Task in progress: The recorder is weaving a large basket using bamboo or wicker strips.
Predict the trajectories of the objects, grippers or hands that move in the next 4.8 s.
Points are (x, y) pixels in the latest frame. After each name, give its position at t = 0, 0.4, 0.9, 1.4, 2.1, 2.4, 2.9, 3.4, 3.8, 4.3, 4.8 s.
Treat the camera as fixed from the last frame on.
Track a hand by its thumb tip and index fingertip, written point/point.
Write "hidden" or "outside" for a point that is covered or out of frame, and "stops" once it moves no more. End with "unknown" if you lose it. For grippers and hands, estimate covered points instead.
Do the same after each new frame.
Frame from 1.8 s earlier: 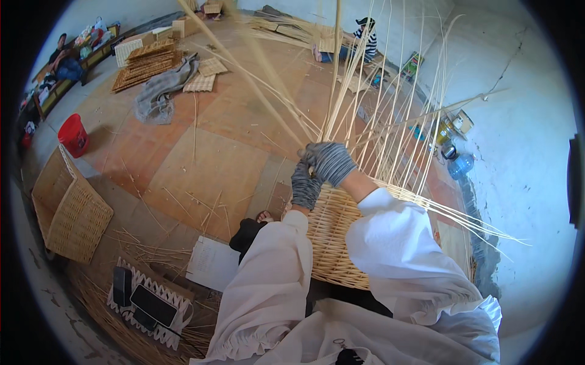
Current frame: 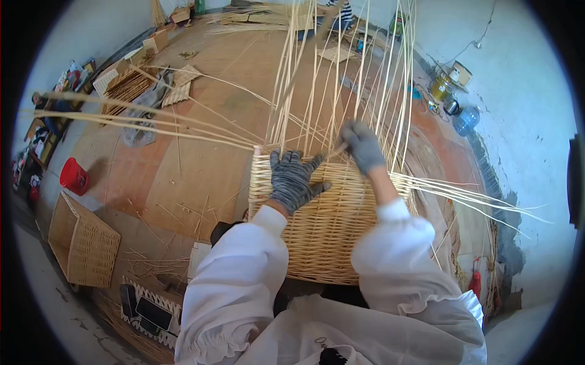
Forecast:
large unfinished wicker basket: (324, 214) (327, 216) (335, 218) (332, 213) (341, 208) (343, 206) (366, 211) (332, 212) (318, 215) (282, 218) (288, 204)
left hand: (331, 180)/(320, 151) (337, 174)/(319, 149) (327, 153)/(316, 151) (378, 178)/(356, 158) (414, 196)/(400, 175) (404, 187)/(396, 167) (411, 136)/(410, 130) (275, 172)/(267, 164) (270, 163)/(262, 151) (235, 154)/(243, 151) (271, 163)/(258, 146)
right hand: (350, 133)/(348, 130) (350, 129)/(347, 106) (392, 154)/(389, 154) (421, 141)/(421, 130) (445, 182)/(439, 178) (407, 181)/(408, 173) (399, 195)/(406, 173) (395, 184)/(403, 171) (272, 146)/(276, 143) (225, 158)/(225, 153) (250, 146)/(255, 144)

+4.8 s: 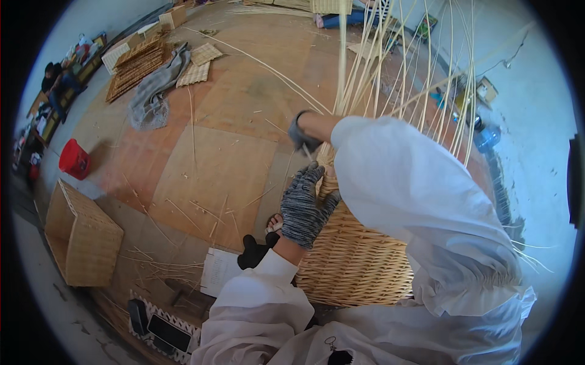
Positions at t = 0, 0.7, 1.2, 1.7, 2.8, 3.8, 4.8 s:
large unfinished wicker basket: (352, 246) (380, 250) (380, 247) (396, 254) (383, 240) (378, 254) (369, 269)
left hand: (332, 193)/(318, 169) (341, 197)/(335, 173) (382, 204)/(370, 178) (396, 170)/(388, 149) (450, 226)/(436, 201) (345, 243)/(323, 229) (350, 191)/(346, 185)
right hand: (292, 156)/(298, 154) (428, 175)/(422, 178) (396, 117)/(394, 110) (449, 192)/(440, 188) (459, 177)/(469, 160) (440, 244)/(457, 236) (345, 207)/(353, 203)

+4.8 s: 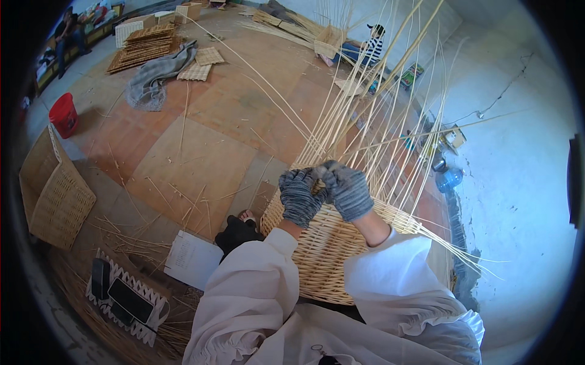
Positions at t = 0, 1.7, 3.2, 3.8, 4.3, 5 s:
large unfinished wicker basket: (331, 237) (352, 238) (331, 235) (333, 231) (329, 228) (314, 227)
left hand: (316, 180)/(313, 175) (365, 209)/(359, 188) (319, 188)/(303, 160) (308, 186)/(296, 163) (308, 185)/(299, 167) (302, 186)/(292, 172)
right hand: (317, 174)/(321, 177) (402, 190)/(405, 182) (327, 176)/(327, 167) (295, 185)/(297, 169) (312, 153)/(311, 151) (297, 146)/(297, 145)

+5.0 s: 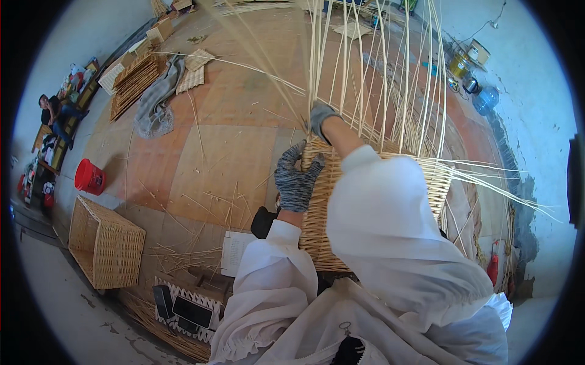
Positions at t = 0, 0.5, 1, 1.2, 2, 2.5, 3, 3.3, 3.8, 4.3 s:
large unfinished wicker basket: (343, 201) (343, 202) (369, 204) (365, 203) (373, 206) (371, 204) (370, 208) (343, 207) (327, 209) (351, 203)
left hand: (320, 159)/(306, 146) (320, 148)/(310, 142) (329, 155)/(316, 145) (323, 154)/(310, 145) (370, 168)/(349, 138) (412, 172)/(391, 137) (359, 166)/(331, 145) (337, 157)/(320, 133) (325, 152)/(313, 139) (331, 143)/(326, 138)
right hand: (308, 114)/(310, 111) (322, 80)/(327, 79) (384, 138)/(378, 135) (356, 128)/(351, 125) (413, 145)/(409, 136) (427, 129)/(427, 119) (411, 164)/(410, 164) (308, 127)/(319, 130) (298, 138)/(310, 137) (371, 141)/(362, 140)

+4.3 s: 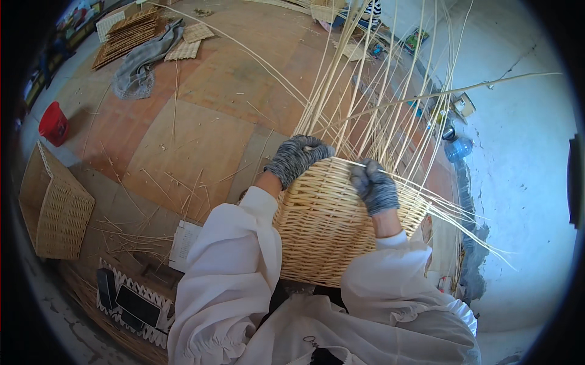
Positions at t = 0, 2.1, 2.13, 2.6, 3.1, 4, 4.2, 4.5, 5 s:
large unfinished wicker basket: (334, 219) (322, 212) (341, 219) (322, 215) (368, 255) (355, 257) (367, 259) (360, 254) (357, 255)
left hand: (327, 155)/(320, 148) (410, 225)/(419, 204) (415, 234)/(426, 212) (424, 197)/(423, 189) (461, 201)/(453, 182) (363, 165)/(354, 151) (354, 188)/(341, 159) (351, 195)/(341, 165) (342, 193)/(327, 173)
right hand: (369, 162)/(358, 159) (375, 248)/(385, 241) (368, 250)/(377, 243) (357, 244)/(373, 231) (448, 223)/(447, 221) (404, 245)/(412, 243) (396, 208)/(389, 204) (388, 155)/(384, 151) (366, 195)/(364, 190)

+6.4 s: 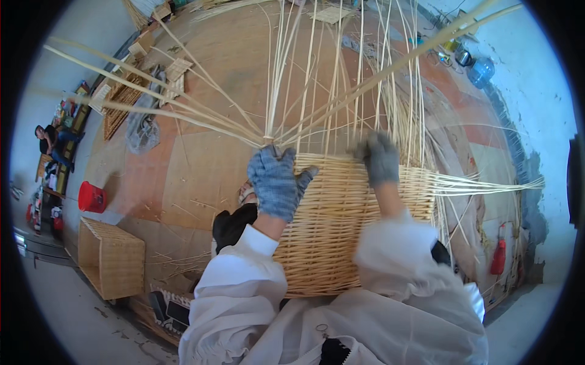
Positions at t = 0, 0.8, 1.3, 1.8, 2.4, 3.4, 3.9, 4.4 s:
large unfinished wicker basket: (338, 219) (350, 214) (330, 213) (317, 220) (334, 219) (344, 213) (336, 211) (346, 216)
left hand: (325, 171)/(304, 148) (397, 182)/(389, 154) (422, 189)/(421, 169) (285, 163)/(278, 138) (294, 170)/(285, 141) (381, 180)/(366, 149) (408, 181)/(398, 160) (288, 156)/(270, 141)
right hand: (370, 135)/(366, 129) (426, 152)/(432, 142) (450, 172)/(456, 160) (304, 130)/(313, 136) (371, 151)/(366, 153) (389, 111)/(397, 98) (423, 139)/(429, 126) (322, 157)/(323, 142)

